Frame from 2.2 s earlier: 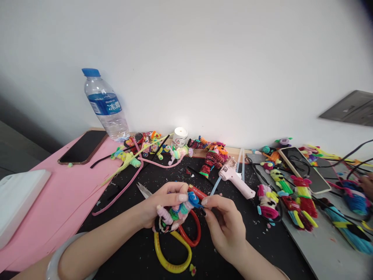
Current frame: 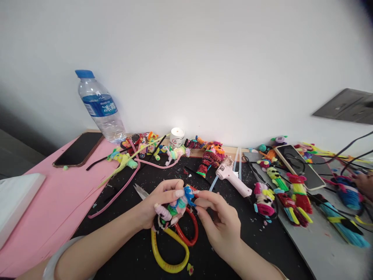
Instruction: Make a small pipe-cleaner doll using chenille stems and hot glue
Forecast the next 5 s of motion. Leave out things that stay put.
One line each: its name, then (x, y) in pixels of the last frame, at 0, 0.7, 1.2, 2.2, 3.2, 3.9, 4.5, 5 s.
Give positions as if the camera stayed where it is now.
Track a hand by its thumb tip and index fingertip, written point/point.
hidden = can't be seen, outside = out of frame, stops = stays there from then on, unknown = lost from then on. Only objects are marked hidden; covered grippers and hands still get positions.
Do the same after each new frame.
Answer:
multicolored pipe-cleaner doll with blue top: (177, 208) (175, 212) (180, 206) (181, 207) (182, 214) (176, 196) stops
pink hot glue gun: (228, 173) (228, 173) (228, 173) (228, 173) (228, 173) (228, 172) (230, 168) (216, 190)
left hand: (183, 191)/(174, 199) (184, 194)/(180, 204) (187, 187)/(189, 191) (189, 189)/(189, 195) (192, 198)/(189, 198) (178, 175)/(179, 176) (177, 173)/(179, 172) (179, 176)/(176, 178)
right hand: (200, 206)/(196, 196) (198, 202)/(196, 198) (202, 195)/(197, 192) (202, 194)/(199, 199) (204, 218)/(201, 215) (230, 181)/(234, 171) (228, 174)/(233, 166) (210, 198)/(211, 202)

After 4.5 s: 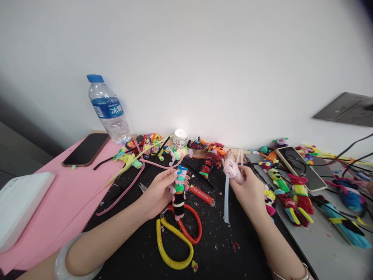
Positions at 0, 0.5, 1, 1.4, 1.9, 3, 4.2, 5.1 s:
multicolored pipe-cleaner doll with blue top: (180, 192) (181, 194) (182, 196) (182, 196) (180, 195) (180, 193) (190, 208) (187, 218)
pink hot glue gun: (233, 169) (219, 189) (218, 190) (218, 190) (220, 189) (230, 170) (231, 175) (231, 175)
left hand: (182, 173)/(183, 172) (183, 175)/(181, 178) (184, 177)/(181, 182) (185, 177)/(181, 182) (183, 176)/(182, 177) (183, 174)/(181, 175) (193, 189)/(190, 191) (193, 188)/(192, 196)
right hand: (231, 174)/(235, 167) (213, 197)/(214, 201) (212, 198)/(211, 201) (212, 197)/(214, 203) (214, 195)/(217, 202) (233, 179)/(237, 167) (210, 201)/(210, 209) (206, 196)/(205, 204)

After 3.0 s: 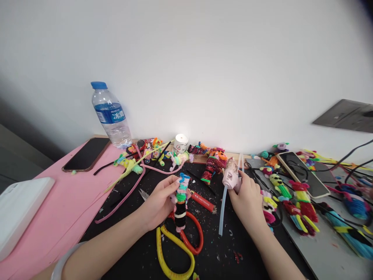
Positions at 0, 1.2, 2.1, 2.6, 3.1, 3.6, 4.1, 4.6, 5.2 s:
multicolored pipe-cleaner doll with blue top: (181, 201) (191, 217) (188, 227) (192, 221) (191, 221) stops
pink hot glue gun: (231, 176) (233, 183) stops
left hand: (184, 181)/(182, 182) (195, 196)/(191, 199) (194, 196)/(193, 203) (194, 198)/(191, 203) (203, 213)/(197, 199) (200, 205)/(202, 202) (200, 204)/(205, 201) (200, 200)/(202, 200) (200, 200)/(201, 202)
right hand: (234, 186)/(238, 172) (212, 210)/(212, 218) (207, 204)/(206, 212) (206, 203)/(207, 214) (206, 203)/(207, 213) (207, 202)/(206, 212) (207, 204)/(204, 212) (206, 203)/(203, 210) (207, 208)/(204, 215)

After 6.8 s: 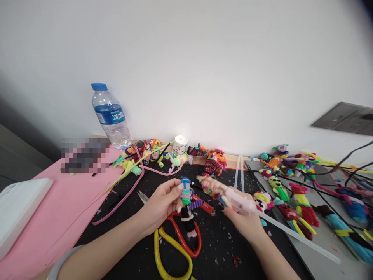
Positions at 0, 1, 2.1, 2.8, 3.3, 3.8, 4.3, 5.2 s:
multicolored pipe-cleaner doll with blue top: (186, 205) (187, 206) (186, 206) (185, 204) (184, 204) (186, 210) (195, 227) (194, 226)
pink hot glue gun: (230, 196) (221, 200) (220, 198) (242, 179) (236, 175) (232, 182) stops
left hand: (185, 185)/(183, 190) (186, 185)/(180, 191) (186, 184)/(180, 191) (184, 183)/(179, 189) (184, 183)/(179, 190) (187, 187)/(181, 195) (199, 207)/(191, 206) (196, 203)/(188, 206)
right hand: (220, 201)/(220, 203) (212, 205)/(217, 212) (213, 203)/(213, 208) (234, 182)/(239, 172) (235, 185)/(247, 172) (233, 189)/(234, 181) (207, 215)/(207, 216) (209, 214)/(209, 215)

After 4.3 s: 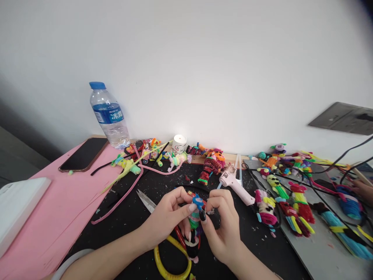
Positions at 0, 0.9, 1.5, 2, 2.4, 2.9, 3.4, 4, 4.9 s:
left hand: (198, 205)/(191, 205) (195, 201)/(187, 205) (194, 199)/(186, 203) (195, 199)/(186, 204) (194, 198)/(187, 206) (194, 197)/(189, 208) (193, 197)/(192, 207) (197, 202)/(194, 207) (197, 201)/(196, 206)
right hand: (206, 213)/(207, 214) (209, 212)/(208, 213) (207, 205)/(205, 209) (203, 203)/(203, 208) (203, 203)/(204, 203) (203, 201)/(202, 193) (204, 202)/(196, 192) (202, 204)/(195, 195) (202, 204)/(196, 195)

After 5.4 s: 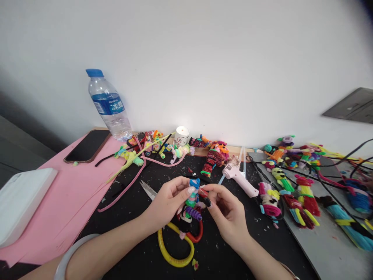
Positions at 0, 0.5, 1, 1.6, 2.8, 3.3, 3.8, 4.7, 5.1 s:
multicolored pipe-cleaner doll with blue top: (189, 206) (188, 203) (187, 202) (187, 201) (185, 198) (186, 199) (186, 197) (185, 194) (184, 194)
pink hot glue gun: (235, 173) (235, 173) (235, 173) (235, 173) (230, 185) (224, 189) (223, 190) (227, 168) (236, 166)
left hand: (196, 187)/(198, 188) (194, 187)/(194, 186) (192, 185)/(192, 186) (192, 183)/(193, 184) (187, 176)/(184, 169) (188, 177)/(185, 172) (188, 177)/(184, 171) (185, 175)/(182, 169) (185, 174)/(182, 169)
right hand: (207, 199)/(202, 191) (206, 204)/(198, 190) (207, 206)/(197, 189) (209, 200)/(201, 186) (221, 193)/(218, 185) (216, 196)/(214, 188) (215, 196)/(215, 198) (229, 178)/(233, 165) (238, 176)/(242, 167)

